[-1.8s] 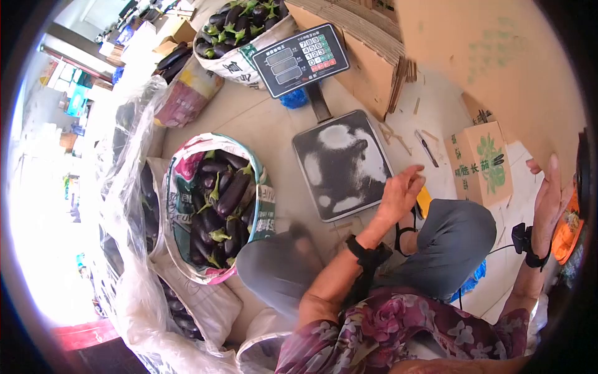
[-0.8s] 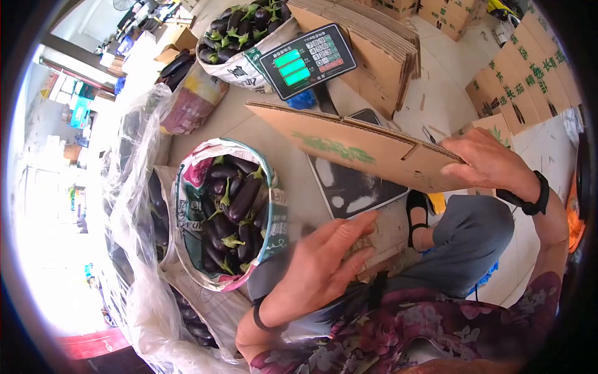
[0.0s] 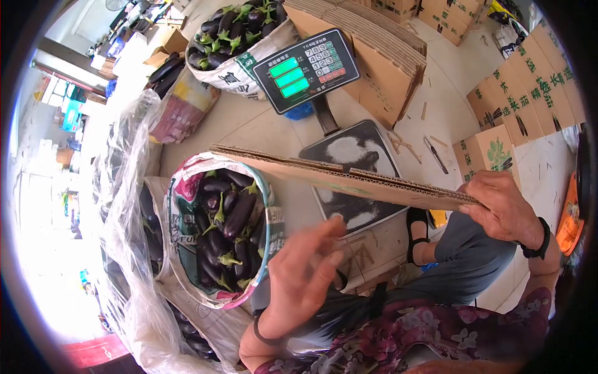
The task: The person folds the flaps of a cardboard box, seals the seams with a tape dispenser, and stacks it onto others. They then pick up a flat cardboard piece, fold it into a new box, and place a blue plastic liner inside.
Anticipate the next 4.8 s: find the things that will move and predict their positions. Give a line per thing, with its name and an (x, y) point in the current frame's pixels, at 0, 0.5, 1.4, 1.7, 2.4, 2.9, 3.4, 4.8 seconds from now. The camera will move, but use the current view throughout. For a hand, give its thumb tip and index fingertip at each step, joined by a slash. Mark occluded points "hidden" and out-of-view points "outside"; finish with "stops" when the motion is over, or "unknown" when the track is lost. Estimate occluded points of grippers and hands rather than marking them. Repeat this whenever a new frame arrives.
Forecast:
brown cardboard box with green print: (350, 181) (342, 179) (352, 198) (361, 211) (403, 210) (399, 194) (403, 195) (391, 207)
left hand: (334, 255)/(326, 217) (340, 240)/(325, 197) (263, 143)/(234, 135) (266, 149)/(250, 139) (302, 228)/(291, 226) (346, 220)/(329, 227) (352, 213)/(342, 224) (324, 175)/(300, 152)
right hand: (466, 210)/(469, 198) (462, 209)/(462, 196) (438, 252)/(435, 224) (435, 252)/(414, 223) (417, 151)/(430, 146) (389, 141)/(397, 131) (449, 197)/(449, 189) (409, 171)/(411, 129)

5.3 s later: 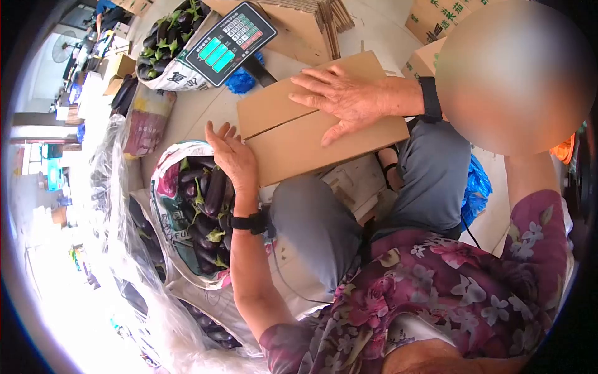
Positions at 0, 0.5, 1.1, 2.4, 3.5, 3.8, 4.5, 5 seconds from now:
brown cardboard box with green print: (318, 120) (298, 124) (307, 122) (312, 143) (325, 137) stops
left hand: (231, 134)/(210, 120) (366, 105)/(370, 84) (404, 126)/(412, 99) (255, 229)/(253, 211) (316, 233)/(316, 222) (318, 230)/(317, 222) unknown
right hand: (328, 144)/(295, 94) (318, 128)/(288, 96) (316, 129)/(288, 98) (321, 143)/(289, 96) stops

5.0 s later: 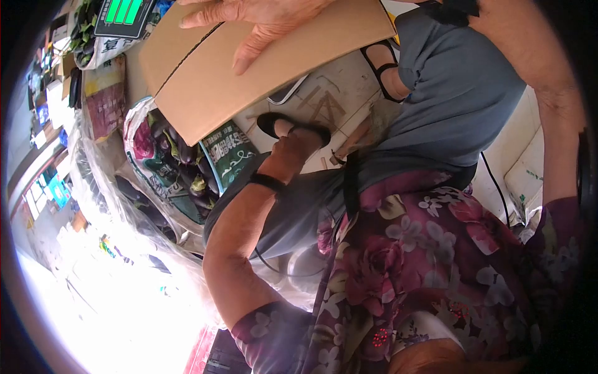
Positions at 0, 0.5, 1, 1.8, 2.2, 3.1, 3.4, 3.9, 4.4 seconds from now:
brown cardboard box with green print: (255, 51) (254, 52) (254, 52) (252, 53) (253, 52) (253, 52) (254, 51) (256, 49) (232, 38)
left hand: (297, 150)/(296, 142) (298, 153)/(297, 145) (299, 155)/(300, 148) (299, 156)/(300, 144) (297, 157)/(297, 150) (297, 156)/(295, 150) (294, 160)/(292, 154) (299, 161)/(298, 149) (110, 119)/(116, 94)

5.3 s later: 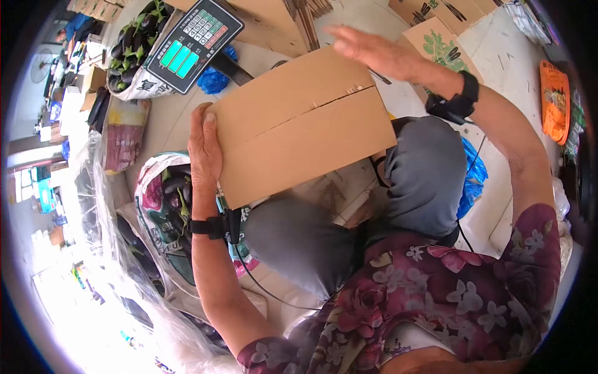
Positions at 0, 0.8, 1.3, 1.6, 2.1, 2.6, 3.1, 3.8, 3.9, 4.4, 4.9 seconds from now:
brown cardboard box with green print: (299, 122) (294, 129) (297, 129) (301, 132) (301, 128) (299, 129) (302, 124) (270, 139) (259, 148) (257, 161) (257, 161)
yellow tape dispenser: (393, 141) (393, 141) (393, 141) (393, 141) (393, 141) (388, 100) outside (94, 244) (101, 236) (120, 225) (130, 224)
left hand: (209, 113)/(211, 105) (194, 122)/(213, 113) (205, 119)/(212, 114) (222, 127)/(222, 114) (225, 112)/(220, 107) (221, 115)/(218, 108) (217, 116)/(215, 107) (199, 133)/(191, 120) (184, 146)/(182, 129) (191, 147)/(220, 142) (211, 150)/(219, 143)
right hand: (336, 52)/(324, 33) (318, 79)/(318, 46) (319, 79)/(317, 46) (320, 79)/(319, 48) (382, 92)/(388, 84) (380, 124)/(387, 112) (417, 58)/(403, 24) (276, 141)/(254, 88) (280, 139)/(257, 88) (279, 145)/(233, 101) (285, 142)/(236, 100)

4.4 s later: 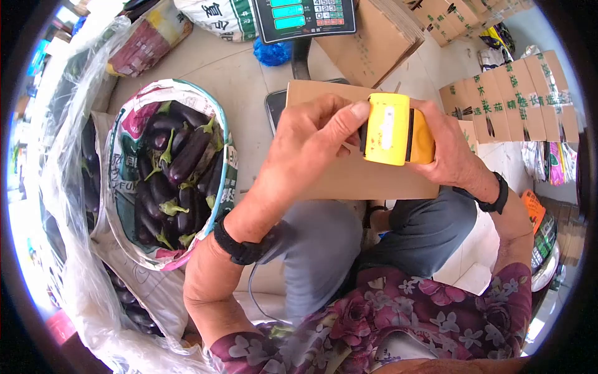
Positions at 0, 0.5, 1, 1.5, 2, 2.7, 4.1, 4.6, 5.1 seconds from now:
brown cardboard box with green print: (360, 154) (360, 154) (360, 154) (360, 154) (360, 154) (360, 154) (335, 147) (321, 146) (348, 146)
yellow tape dispenser: (397, 131) (394, 133) (393, 129) (374, 132) (360, 135) (355, 137) (350, 130) (361, 133) (369, 131)
left hand: (362, 107)/(360, 121) (347, 121)/(354, 120) (345, 122)/(351, 124) (307, 126)/(313, 126) (279, 122)/(291, 118) (297, 126)/(301, 126) (277, 136)/(276, 141) (274, 137)/(272, 133) (279, 120)/(286, 122)
right hand: (399, 158)/(400, 101) (401, 159)/(401, 102) (400, 162)/(401, 101) (390, 178)/(390, 101) (378, 167)/(380, 102) (377, 169)/(382, 102) (382, 160)/(378, 107) (390, 156)/(384, 105) (399, 155)/(392, 106)

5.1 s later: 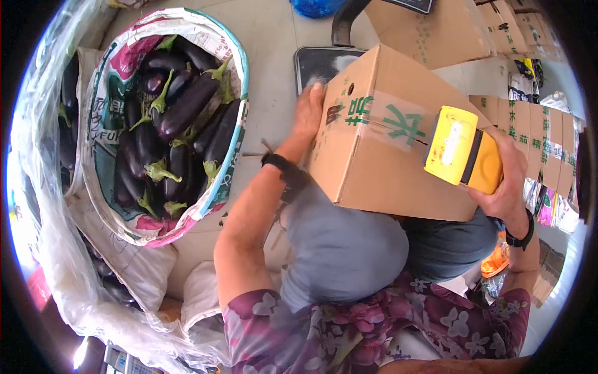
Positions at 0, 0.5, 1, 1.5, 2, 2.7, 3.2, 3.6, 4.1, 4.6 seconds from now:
brown cardboard box with green print: (392, 136) (419, 153) (441, 176) (449, 159) (455, 157) (482, 173) (478, 169) stops
yellow tape dispenser: (462, 150) (463, 148) (490, 171) (497, 187) (492, 182) (468, 169) (487, 188) (493, 195) (483, 183) (455, 180)
left hand: (317, 83)/(320, 87) (409, 62)/(383, 42) (403, 85)/(406, 45) (425, 75)/(404, 32) (443, 88)/(436, 63) (487, 162)/(497, 156) (485, 154)/(495, 161) (485, 152)/(496, 159) (490, 151)/(495, 156) (490, 150)/(493, 156)
right hand: (467, 179)/(487, 129) (463, 180)/(487, 128) (491, 192)/(515, 156) (491, 205)/(511, 180) (486, 197)/(504, 174) (462, 186)/(473, 160) (484, 198)/(504, 179) (490, 204)/(511, 185) (478, 197)/(495, 174) (449, 192)/(462, 175)

